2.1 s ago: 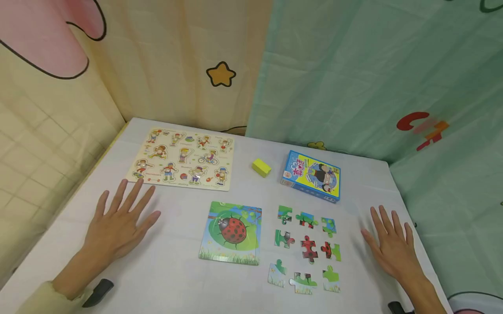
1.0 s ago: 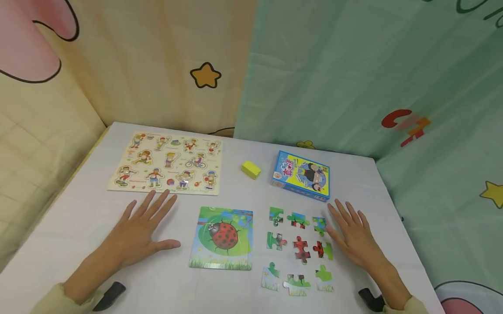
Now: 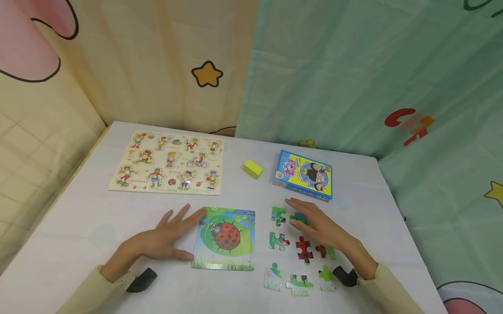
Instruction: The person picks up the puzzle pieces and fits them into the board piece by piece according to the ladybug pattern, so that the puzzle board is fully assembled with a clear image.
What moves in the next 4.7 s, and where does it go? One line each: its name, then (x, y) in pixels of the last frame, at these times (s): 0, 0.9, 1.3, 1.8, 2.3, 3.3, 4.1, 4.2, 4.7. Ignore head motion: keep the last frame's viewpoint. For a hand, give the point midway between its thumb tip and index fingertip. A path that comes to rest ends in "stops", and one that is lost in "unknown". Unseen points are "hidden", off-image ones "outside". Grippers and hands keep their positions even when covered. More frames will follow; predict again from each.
green ladybug-head corner puzzle piece: (278, 215) (279, 215) (278, 215) (277, 217) (262, 217) (225, 220) (212, 216) stops
right hand: (287, 213) (276, 216) (276, 218) (275, 219) (261, 219) (224, 223) (213, 223) stops

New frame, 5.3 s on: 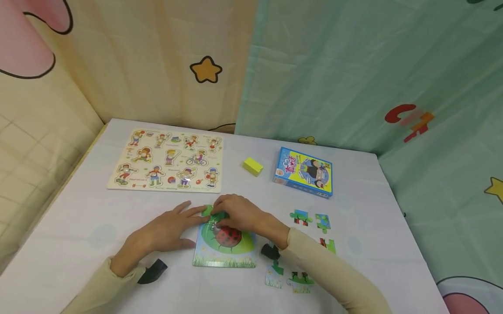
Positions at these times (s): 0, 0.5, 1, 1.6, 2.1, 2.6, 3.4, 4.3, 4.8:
blue, green and red edge puzzle piece: (301, 216) (301, 216) (301, 216) (302, 215) (302, 216) (301, 216) (286, 212) (250, 213) (238, 217)
right hand: (211, 222) (227, 220) (261, 216) (290, 221) (301, 224) (301, 223) (286, 219) (252, 218) (236, 222)

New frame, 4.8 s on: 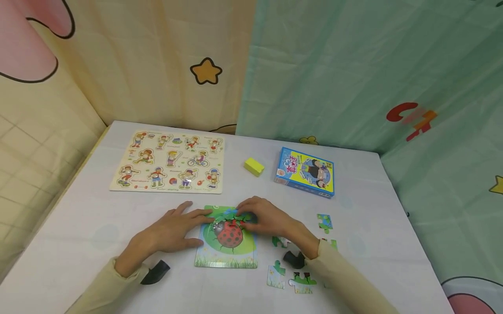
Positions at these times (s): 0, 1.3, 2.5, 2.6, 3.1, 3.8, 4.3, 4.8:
blue, green and red edge puzzle piece: (238, 217) (231, 216) (227, 215) (227, 214) (228, 214) stops
right hand: (237, 223) (228, 225) (228, 225) (228, 225) (230, 226) (249, 223) (305, 220) (325, 224)

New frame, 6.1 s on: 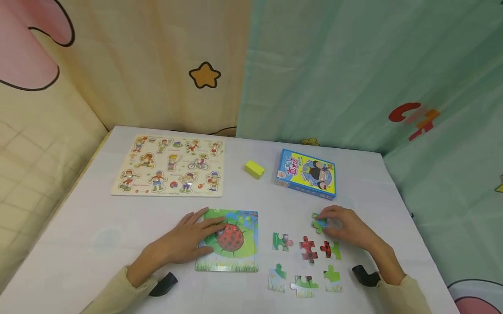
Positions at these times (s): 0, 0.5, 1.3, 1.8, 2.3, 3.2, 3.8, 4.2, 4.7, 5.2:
blue and green corner puzzle piece: (320, 223) (296, 221) (265, 224) (250, 223) (249, 222) stops
right hand: (319, 227) (297, 224) (265, 227) (253, 227) (249, 228) (246, 227) (252, 232) (252, 232) (253, 232) (260, 231)

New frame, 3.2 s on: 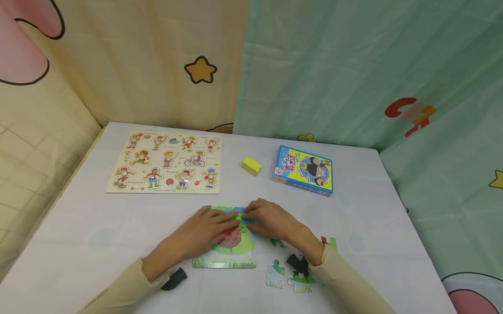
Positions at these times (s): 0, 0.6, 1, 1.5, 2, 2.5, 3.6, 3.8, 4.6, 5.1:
green edge puzzle piece with red tab: (277, 242) (277, 242) (277, 242) (277, 242) (277, 242) (279, 237) (271, 234) (262, 233) (226, 233) (211, 234)
left hand: (230, 232) (231, 232) (228, 231) (211, 229) (204, 231) stops
right hand: (243, 224) (249, 229) (250, 229) (250, 229) (258, 228) (274, 238) (271, 240) (264, 239) (227, 240) (214, 242)

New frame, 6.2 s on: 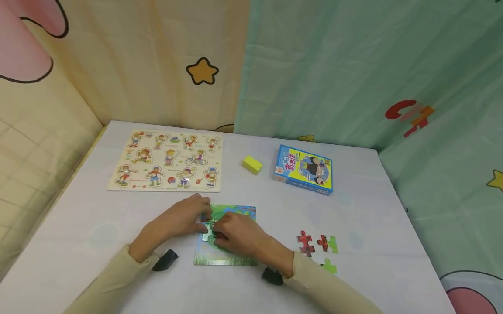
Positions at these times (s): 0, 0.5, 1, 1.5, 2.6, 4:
right hand: (215, 242) (216, 240) (217, 241) (218, 236) (280, 236) (303, 246)

